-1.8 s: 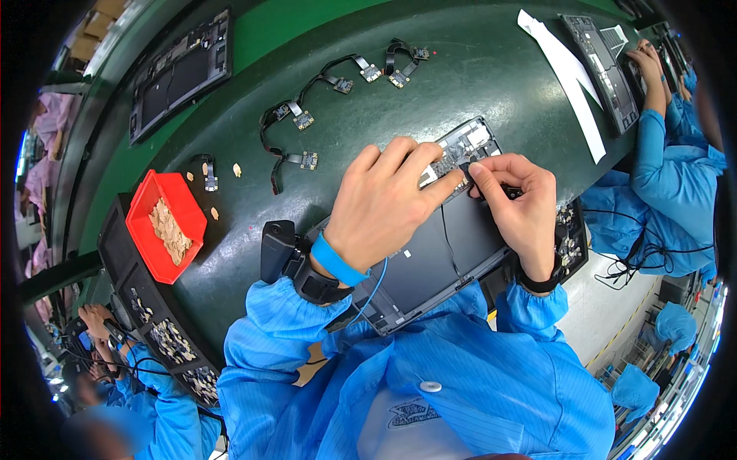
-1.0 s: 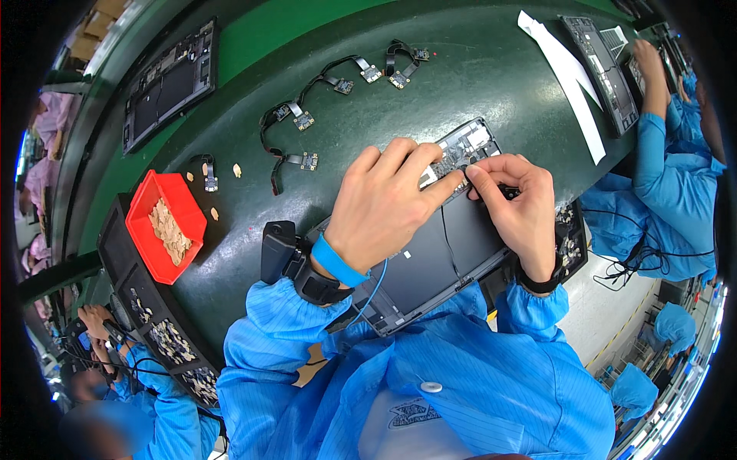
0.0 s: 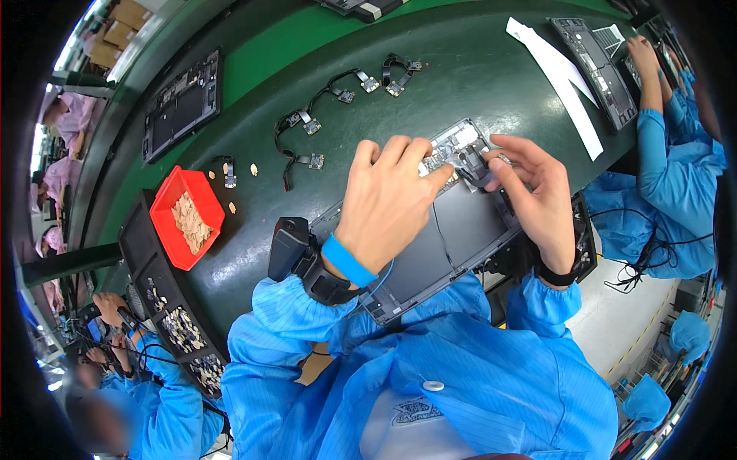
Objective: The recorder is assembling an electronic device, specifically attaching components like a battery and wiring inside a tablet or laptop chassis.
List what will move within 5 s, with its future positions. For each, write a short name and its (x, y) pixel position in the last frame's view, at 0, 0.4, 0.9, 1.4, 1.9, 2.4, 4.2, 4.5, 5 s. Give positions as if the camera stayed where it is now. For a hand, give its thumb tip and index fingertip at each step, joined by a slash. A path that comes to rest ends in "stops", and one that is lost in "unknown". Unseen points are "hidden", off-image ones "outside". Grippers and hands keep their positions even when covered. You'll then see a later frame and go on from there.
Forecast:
open tablet chassis: (420, 224) (424, 219) (419, 220) (420, 221) (421, 220) (420, 220) (112, 205) stops
open tablet chassis: (351, 5) (351, 5) (351, 5) (351, 5) (351, 5) (351, 5) (351, 5) (351, 5) outside
black foam pad with white tape: (378, 9) (378, 9) (378, 9) (378, 9) (378, 9) (378, 9) (378, 9) (378, 9) (337, 2)
small black flex cable: (476, 170) (498, 180) (496, 182) hidden hidden hidden hidden hidden hidden
left hand: (421, 186)/(446, 170) (481, 194)/(484, 179) (480, 194)/(485, 181) (480, 195)/(484, 184) (482, 191)/(485, 181) (487, 199)/(487, 181) (331, 286)/(326, 264) (332, 290)/(332, 275) (335, 294)/(334, 278)
right hand: (490, 163)/(488, 141) (523, 161)/(515, 142) (525, 164)/(518, 150) (523, 165)/(516, 151) (521, 165)/(514, 153) (503, 177)/(499, 170) (530, 6)/outside outside outside

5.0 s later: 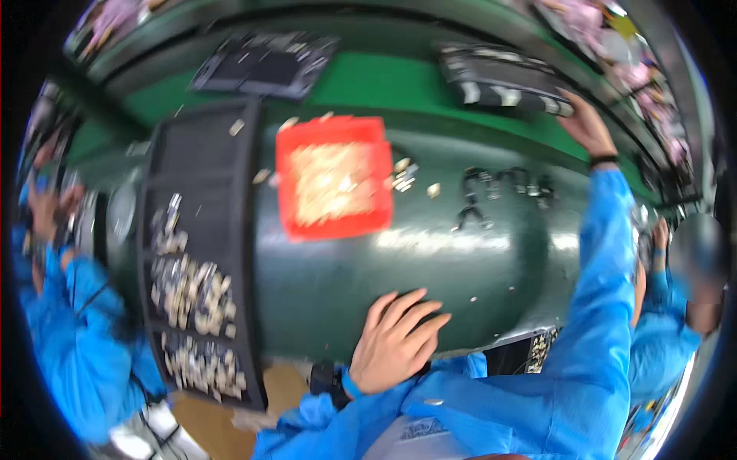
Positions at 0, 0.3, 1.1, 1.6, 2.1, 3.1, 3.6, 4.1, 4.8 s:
open tablet chassis: (504, 71) (499, 114) (461, 258) (478, 277) (486, 283) stops
black foam pad with white tape: (512, 99) (504, 153) (449, 320) (478, 343) (473, 348) (461, 359) stops
small black flex cable: hidden hidden hidden hidden (467, 301) (473, 326) (492, 291) (488, 311) hidden
left hand: (431, 333)/(442, 319) (438, 328)/(444, 316) (179, 254)/(173, 253) (260, 289)/(227, 274) (458, 308)/(453, 287) (461, 330)/(471, 317) (397, 205)/(389, 163) (482, 311)/(494, 300) (455, 308)/(459, 306)
right hand: (561, 101)/(551, 92) (617, 197)/(608, 182) (532, 304)/(533, 280) (545, 306)/(553, 285) (476, 326)/(480, 312) (477, 336)/(473, 326) (502, 290)/(494, 267) (489, 316)/(481, 302) (467, 328)/(461, 313)

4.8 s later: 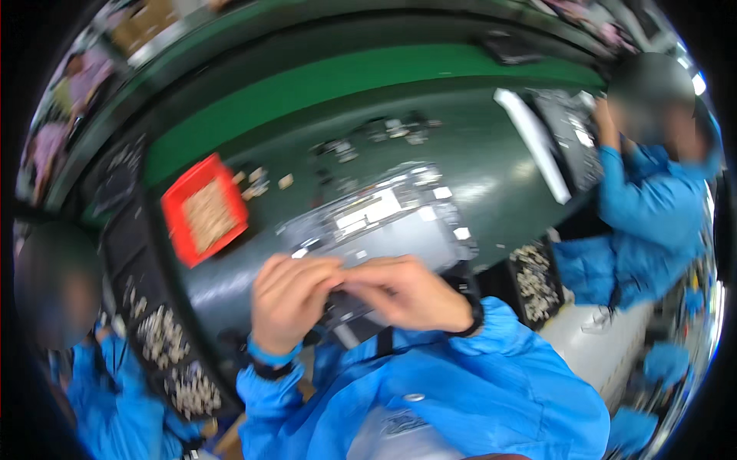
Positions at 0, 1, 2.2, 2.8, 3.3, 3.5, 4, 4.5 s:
open tablet chassis: (380, 236) (380, 236) (391, 259) (398, 273) stops
small black flex cable: hidden (315, 253) hidden (419, 212) stops
left hand: (334, 277)/(331, 274) (192, 243)/(189, 231) (350, 243)/(339, 201) (393, 239)/(413, 216) (390, 245)/(406, 229) stops
right hand: (354, 292)/(336, 279) (346, 276)/(325, 254) (450, 224)/(443, 214) (428, 212)/(430, 208) (425, 217)/(428, 213) stops

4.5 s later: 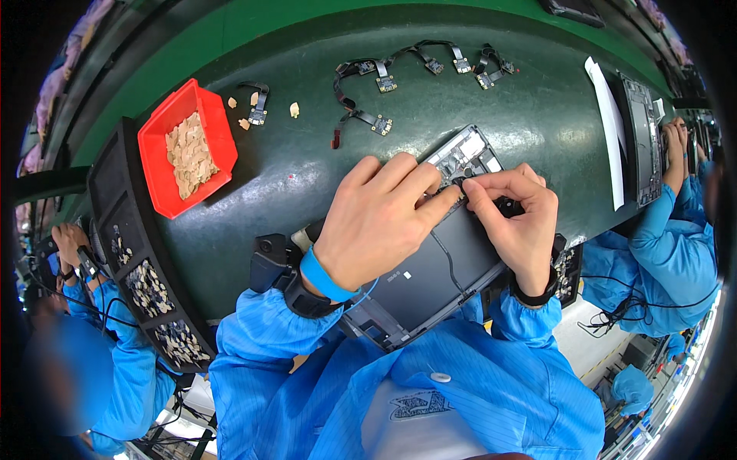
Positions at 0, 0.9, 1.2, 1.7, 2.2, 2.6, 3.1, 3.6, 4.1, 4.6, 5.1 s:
open tablet chassis: (423, 242) (423, 242) (423, 243) (426, 247) (440, 257) (450, 253) (453, 248) (450, 246) (444, 241) stops
small black flex cable: (459, 183) (459, 183) (460, 183) (461, 182) (507, 198) (502, 185) hidden hidden hidden hidden hidden
left hand: (424, 209)/(450, 194) (424, 210)/(450, 195) (426, 211)/(449, 196) (420, 203)/(447, 187) (483, 214)/(490, 200) (495, 206)/(500, 183) (495, 190)/(498, 179) stops
right hand: (470, 188)/(473, 184) (469, 189)/(474, 185) (468, 189)/(473, 183) (469, 183)/(473, 180) (517, 169)/(522, 133) (506, 186)/(514, 142) (523, 167)/(526, 144) (521, 168)/(523, 146) (511, 175)/(496, 165) stops

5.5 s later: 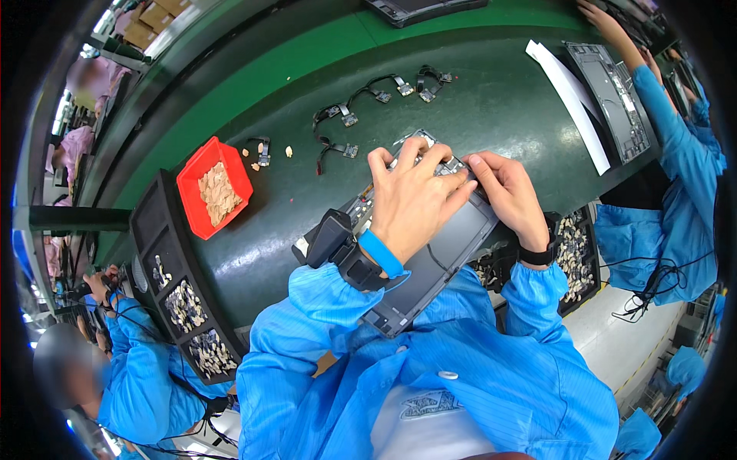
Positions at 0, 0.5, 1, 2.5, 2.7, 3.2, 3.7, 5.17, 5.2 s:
open tablet chassis: (411, 233) (403, 234) (385, 243) (156, 124) stops
open tablet chassis: (426, 9) (426, 9) (426, 9) outside (399, 2) outside (414, 223) (373, 235) (373, 235)
black foam pad with white tape: (311, 243) (311, 243) (302, 268) (169, 135) stops
left hand: (466, 189)/(457, 178) (466, 273)/(447, 193) (349, 297)/(300, 266) (375, 306)/(379, 289) (369, 304)/(372, 290) (363, 282)/(361, 272) (307, 259)/(309, 243) (172, 274)/(163, 274) (174, 275)/(161, 275)
right hand: (470, 161)/(463, 164) (462, 170)/(465, 162) (487, 185)/(494, 185) outside outside outside (504, 204)/(493, 194) (462, 98)/(480, 117) (462, 96)/(479, 116)

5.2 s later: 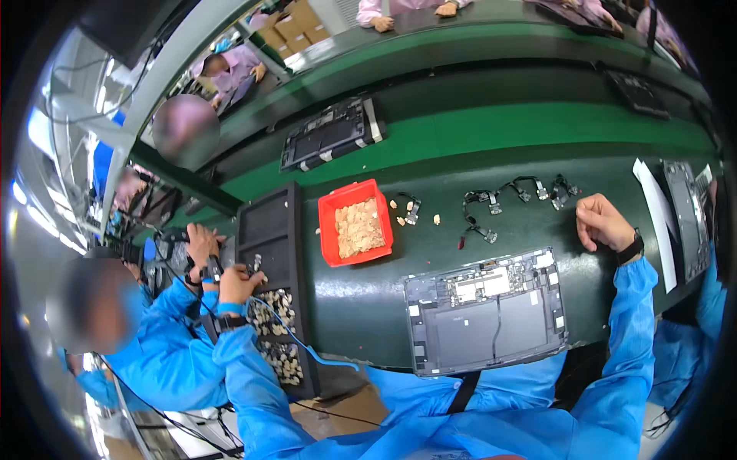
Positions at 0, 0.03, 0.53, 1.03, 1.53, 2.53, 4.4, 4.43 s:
small black flex cable: hidden hidden hidden hidden hidden (360, 205) (515, 128) (516, 126)
left hand: (258, 277)/(247, 272) (259, 278)/(245, 272) (261, 267)/(254, 258) (262, 266)/(257, 257) (251, 254)/(248, 245) (352, 208)/(360, 200) (494, 178)/(481, 148) (498, 177)/(485, 144)
right hand: (577, 209)/(586, 228) (577, 207)/(586, 227) (585, 203)/(589, 213) (578, 209)/(585, 219) (576, 203)/(584, 216) (570, 203)/(582, 219) (541, 172)/(525, 132) (544, 168)/(527, 129)

